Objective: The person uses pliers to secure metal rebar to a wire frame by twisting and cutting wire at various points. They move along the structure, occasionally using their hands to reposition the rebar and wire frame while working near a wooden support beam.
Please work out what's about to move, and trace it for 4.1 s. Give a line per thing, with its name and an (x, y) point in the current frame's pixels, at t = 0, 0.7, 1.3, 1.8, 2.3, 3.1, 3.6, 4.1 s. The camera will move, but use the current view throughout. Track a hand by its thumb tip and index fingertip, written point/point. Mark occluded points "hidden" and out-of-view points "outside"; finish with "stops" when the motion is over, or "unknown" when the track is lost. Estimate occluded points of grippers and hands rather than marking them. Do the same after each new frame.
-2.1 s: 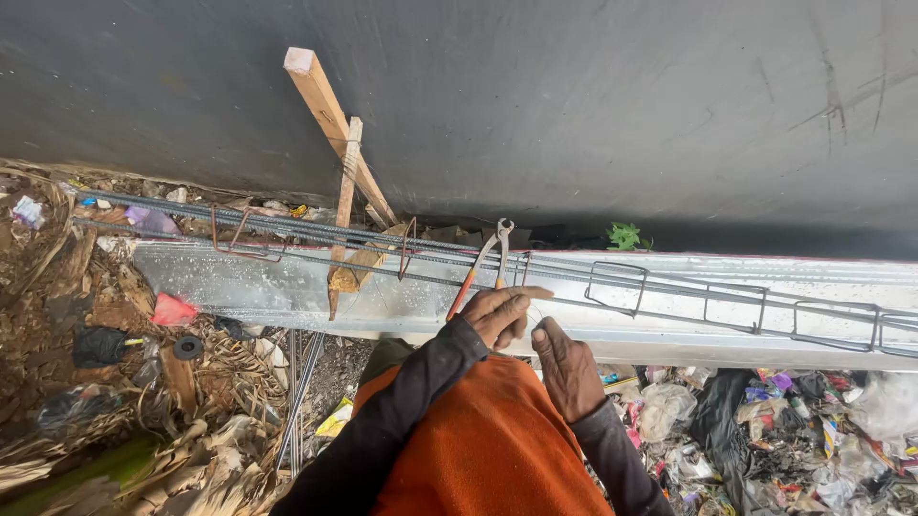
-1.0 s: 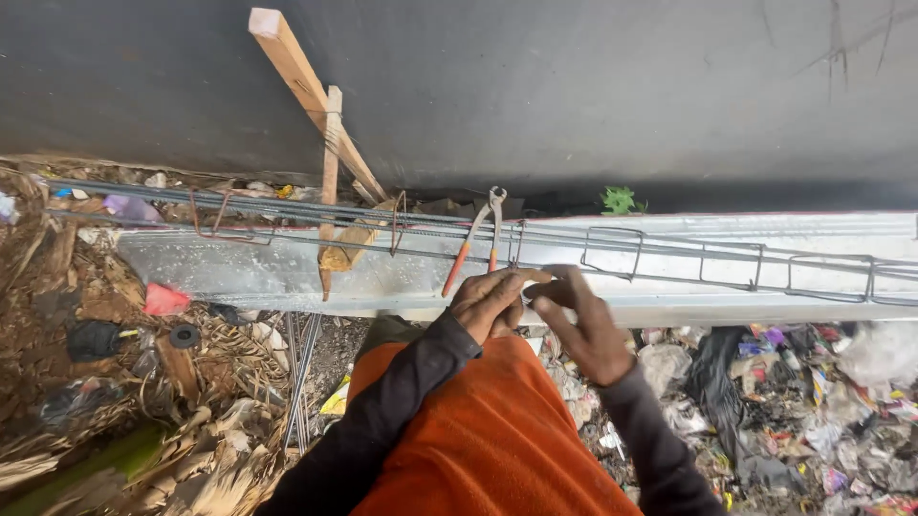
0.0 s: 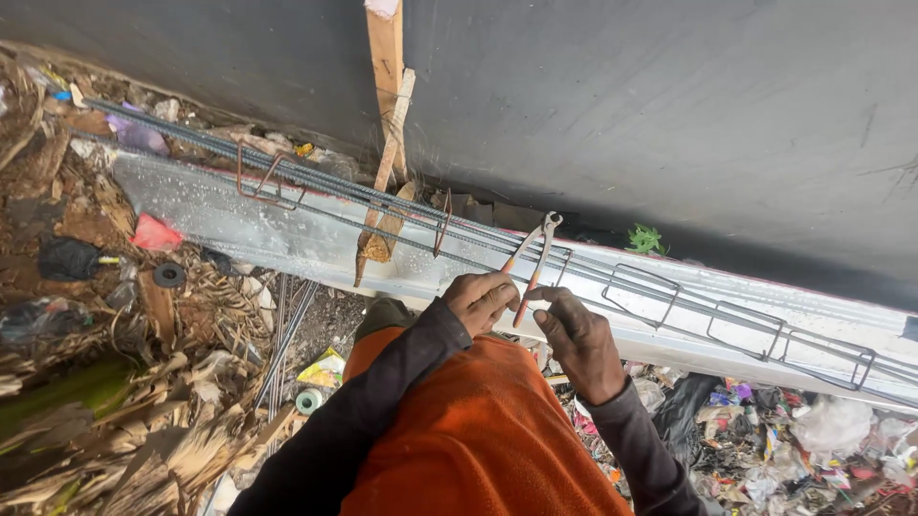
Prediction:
thin tie wire: (521, 298) (467, 268) (440, 206) (415, 221) (415, 219) (430, 216) (422, 205) (421, 199)
rectangular steel stirrup: (443, 224) (443, 224) (413, 231) (411, 229) (417, 220) (430, 225) (418, 214) (416, 219)
long rebar cage: (567, 268) (567, 268) (548, 262) (540, 271) (537, 265) (547, 274) (539, 267) (535, 264)
left hand: (511, 287)/(515, 300) (466, 262)/(465, 265) (431, 214)/(419, 207) (399, 224)/(401, 217) (402, 225)/(406, 207) (409, 225)/(411, 218) (415, 213)/(419, 209) (420, 204)/(425, 197)
right hand: (539, 314)/(534, 298) (472, 274)/(474, 267) (455, 199)/(449, 192) (429, 223)/(422, 220) (422, 222)/(420, 222) (426, 211)/(430, 215) (420, 204)/(427, 196) (419, 204)/(428, 196)

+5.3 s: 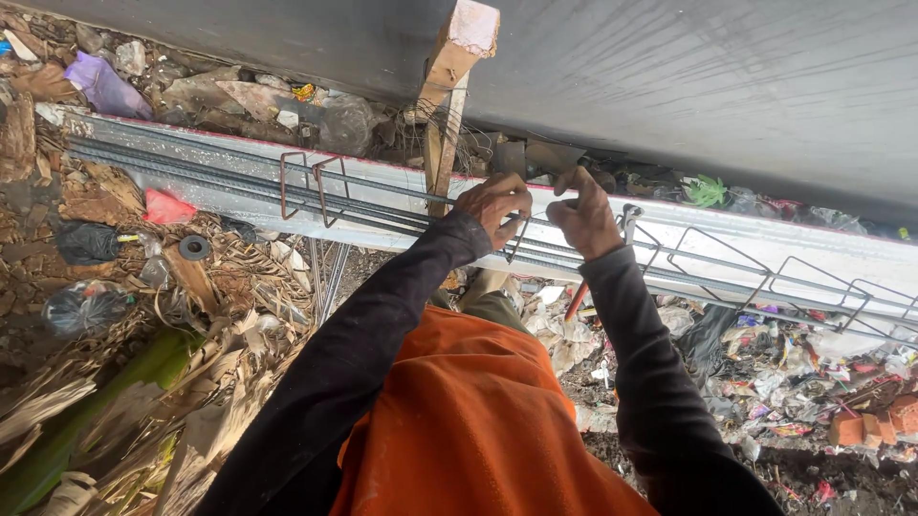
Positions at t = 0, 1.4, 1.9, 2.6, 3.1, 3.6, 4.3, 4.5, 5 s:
thin tie wire: (542, 193) (527, 206) (522, 225) (527, 227) (521, 223) (520, 239) hidden hidden hidden
long rebar cage: (641, 259) (641, 265) (636, 267) (630, 272) (630, 268) (629, 278) (634, 273) (632, 273) (639, 266)
left hand: (515, 223)/(521, 215) (507, 224)/(525, 213) (509, 228)/(519, 221) (509, 228)/(516, 221) (516, 226)/(522, 219) (517, 224)/(525, 218) (521, 222)/(522, 209) (522, 221)/(523, 213) (504, 218)/(537, 205)
right hand: (557, 207)/(562, 192) (533, 222)/(531, 210) (534, 215)/(530, 222) (542, 245)/(539, 243) (517, 250)/(525, 237) (501, 289)/(513, 279) (552, 457)/(522, 417) (579, 401)/(555, 385) (534, 249)/(535, 238)

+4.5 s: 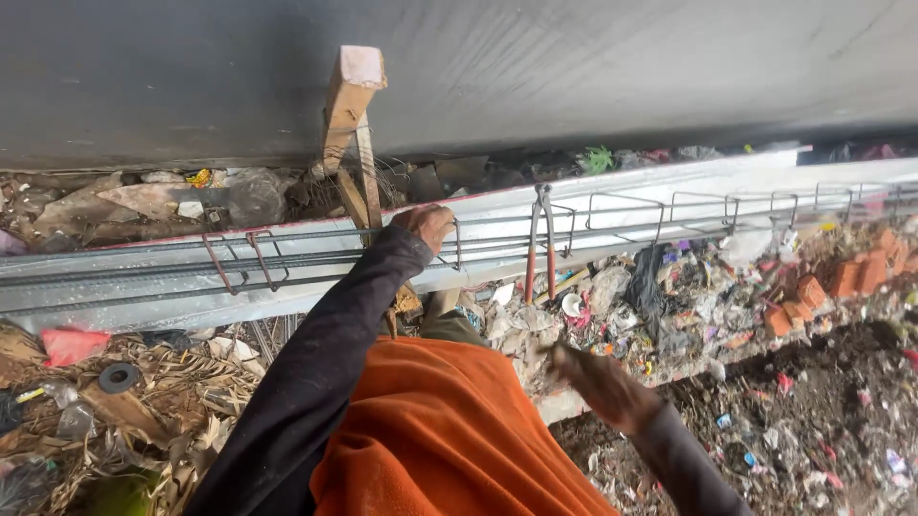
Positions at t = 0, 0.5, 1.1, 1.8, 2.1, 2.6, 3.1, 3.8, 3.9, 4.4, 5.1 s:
orange-handled pliers: (541, 239) (541, 239) (541, 239) (556, 215) (547, 228) (531, 211) (534, 183) (517, 158) (515, 160) (525, 165) (543, 171)
thin tie wire: hidden hidden (474, 175) (516, 145) (516, 145) (516, 145) (503, 141) (514, 146) (515, 146) (590, 155) (530, 141)
rectangular steel stirrup: (450, 244) (456, 240) (458, 231) (470, 218) (466, 216) (478, 221) (484, 210) (484, 212) (483, 214) (494, 202) (492, 207)
long rebar cage: (559, 234) (560, 227) (591, 223) (628, 226) (626, 236) (566, 252) (562, 237) (559, 246) (558, 248) (568, 237) (562, 240)
left hand: (452, 226)/(449, 219) (436, 231)/(459, 209) (442, 225)/(460, 201) (452, 226)/(448, 206) (471, 224)/(454, 201) (481, 238)/(448, 177) (475, 207)/(466, 195) (490, 214)/(477, 202) (490, 215)/(477, 203) (497, 201)/(485, 192) (495, 208)/(478, 192)
right hand: (559, 351)/(536, 352) (471, 243)/(468, 234) (497, 207)/(507, 180) (562, 242)/(578, 213) (576, 228)/(573, 234) (549, 223)/(553, 204) (551, 196)/(556, 181) (539, 161)/(531, 143) (535, 159)/(533, 141) (565, 158)/(538, 141) (563, 187)/(582, 171)

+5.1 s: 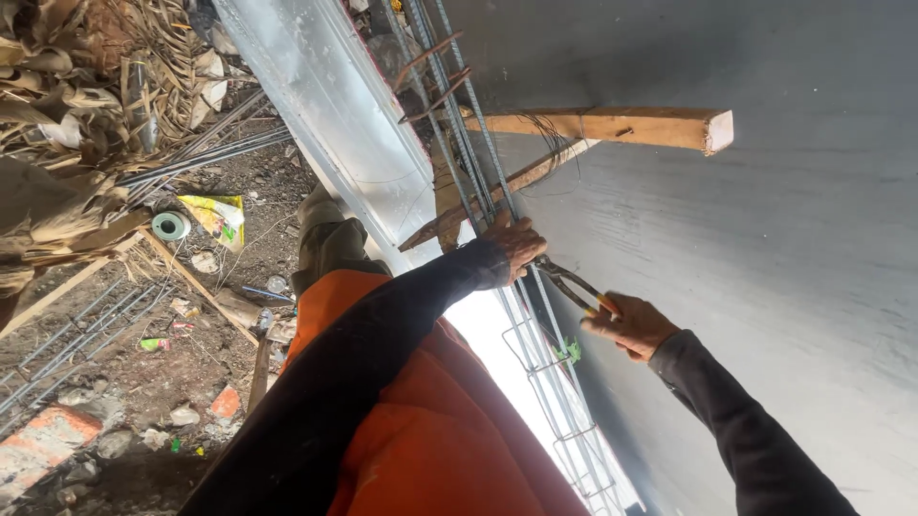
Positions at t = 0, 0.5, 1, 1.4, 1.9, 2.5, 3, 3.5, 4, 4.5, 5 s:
orange-handled pliers: (584, 295) (580, 286) (564, 307) (561, 306) (582, 284) (577, 269) (580, 287) (575, 291) (577, 304) (575, 271) (561, 296)
thin tie wire: (595, 271) (584, 233) (639, 232) (629, 226) hidden hidden hidden (613, 382) (634, 383) (618, 396) (614, 390)
rectangular steel stirrup: (528, 267) (512, 260) (494, 252) stops
long rebar cage: (535, 344) (536, 331) (538, 350) (532, 356) (521, 317) stops
left hand: (522, 269)/(531, 247) (567, 262)/(591, 217) (529, 244)/(516, 233) (474, 260)/(468, 255) (494, 312)/(509, 299) (589, 345)/(602, 345) (621, 450)/(585, 457) (500, 361)/(469, 372) (377, 238)/(383, 245) (284, 233)/(293, 242) (276, 239)/(287, 248)
right hand: (584, 320)/(599, 327) (581, 299)/(589, 292) (574, 343)/(576, 322) (569, 316)/(571, 332) (599, 308)/(612, 287) (587, 276)/(600, 289) (567, 325)/(602, 293) (582, 312)/(595, 297) (584, 288)/(590, 325) (588, 292)/(603, 275) (562, 330)/(583, 316)

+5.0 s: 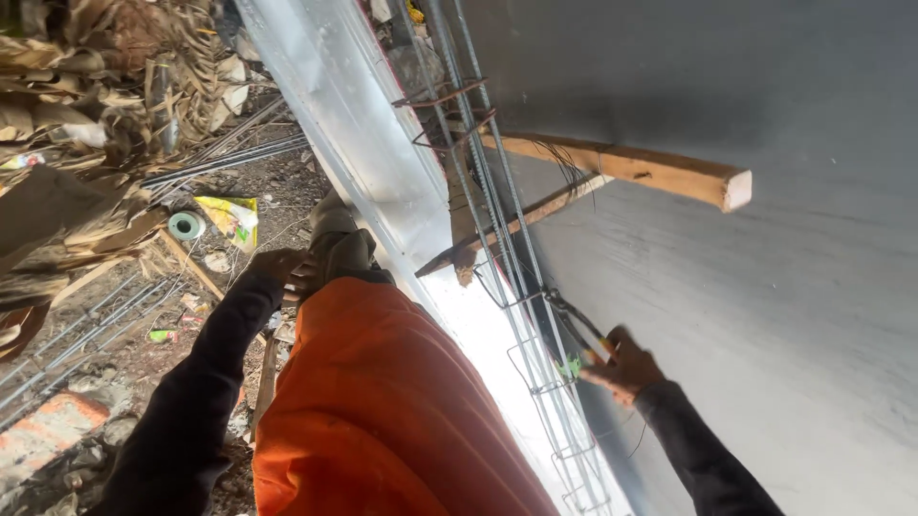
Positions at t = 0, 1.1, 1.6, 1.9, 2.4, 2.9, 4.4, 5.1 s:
orange-handled pliers: (584, 331) (603, 300) (585, 318) (600, 299) (579, 319) (565, 330) (497, 335) (479, 343)
thin tie wire: (631, 430) (607, 398) hidden hidden hidden hidden hidden hidden
rectangular steel stirrup: (455, 133) (455, 133) (455, 133) (455, 133) (455, 133) (455, 133) (478, 122) (491, 86)
left hand: (303, 257)/(313, 265) (306, 256)/(315, 259) (308, 245)/(313, 249) (309, 233)/(315, 239) (313, 229)/(318, 236) (388, 151)/(387, 141) (459, 131)/(460, 118) (468, 86)/(470, 69)
right hand: (583, 367)/(604, 353) (613, 324)/(630, 303) (578, 353)/(599, 344) (607, 327)/(625, 305) (575, 353)/(587, 338) (584, 335)/(566, 351) (488, 353)/(478, 345) (469, 355)/(463, 345)

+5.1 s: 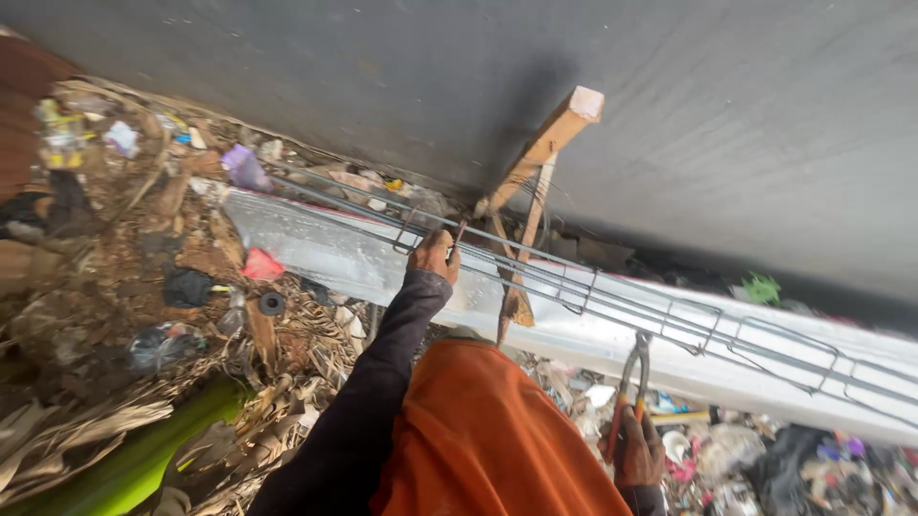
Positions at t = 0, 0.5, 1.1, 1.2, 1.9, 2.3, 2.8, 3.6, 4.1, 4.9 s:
orange-handled pliers: (631, 394) (638, 474) (580, 380) (530, 340) (428, 226) (419, 211) (510, 291) (527, 297) (533, 292) (533, 291)
rectangular steel stirrup: (458, 244) (462, 223) (462, 223) (462, 223) (462, 223) (462, 223) (462, 223) (462, 223) (462, 223) (485, 220)
rectangular steel stirrup: (407, 232) (420, 208) (412, 205) (412, 205) (412, 205) (412, 205) (412, 205) (412, 205) (425, 204) (421, 217)
left hand: (455, 248)/(447, 240) (398, 215)/(393, 209) (471, 273)/(481, 228) (477, 292)/(488, 268) (419, 144)/(433, 169) (358, 116)/(406, 151) (505, 213)/(526, 228) (365, 194)/(369, 217) (440, 238)/(441, 236) (479, 248)/(488, 233)
right hand: (630, 411)/(622, 405) (630, 489)/(624, 483) (565, 405)/(562, 409) (517, 363)/(522, 364) (447, 333)/(446, 334) (500, 322)/(498, 320) (508, 299)/(523, 277) (567, 292)/(547, 279) (558, 295)/(543, 285) (562, 288)/(545, 282)

